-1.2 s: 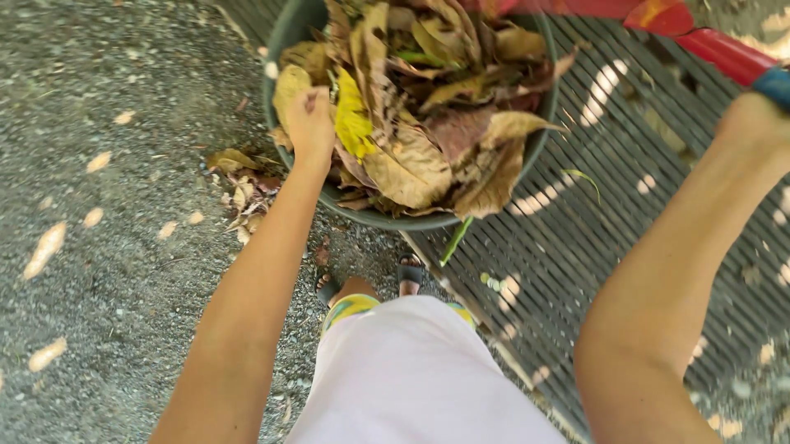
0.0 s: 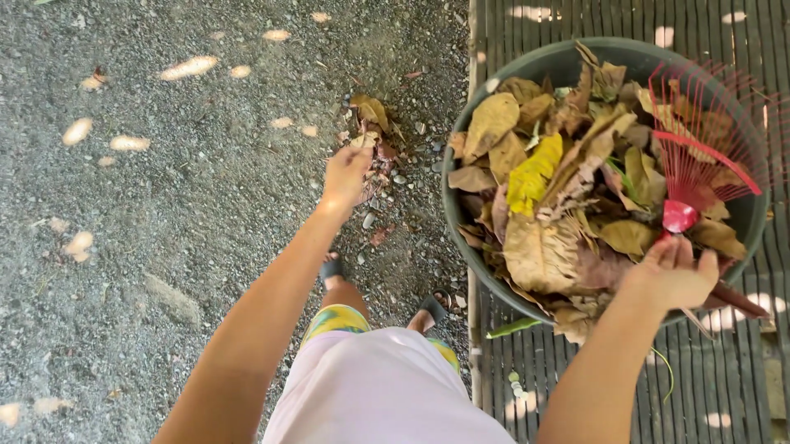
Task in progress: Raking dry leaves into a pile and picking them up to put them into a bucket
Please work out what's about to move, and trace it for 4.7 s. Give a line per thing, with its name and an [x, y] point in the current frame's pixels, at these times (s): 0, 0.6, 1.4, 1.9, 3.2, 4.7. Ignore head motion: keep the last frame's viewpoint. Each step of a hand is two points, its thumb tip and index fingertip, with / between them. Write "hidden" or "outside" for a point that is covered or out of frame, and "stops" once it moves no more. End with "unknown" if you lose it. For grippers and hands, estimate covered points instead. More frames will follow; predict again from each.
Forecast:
red rake with blue handle: [678, 224] hidden hidden hidden [648, 268] [648, 268]
bunch of dry brown leaves: [373, 133] [373, 133] [358, 142] [353, 149] [493, 41] [561, 162]
left hand: [369, 157]/[372, 156] [298, 114]/[300, 122] [344, 166]/[333, 177] [345, 161]/[343, 170] [483, 45]/[478, 57] [587, 34]/[568, 32]
right hand: [711, 253]/[699, 257] [368, 125]/[369, 125] [351, 120]/[362, 104] [341, 149]/[352, 143] [484, 72]/[517, 67] [657, 208]/[684, 217]

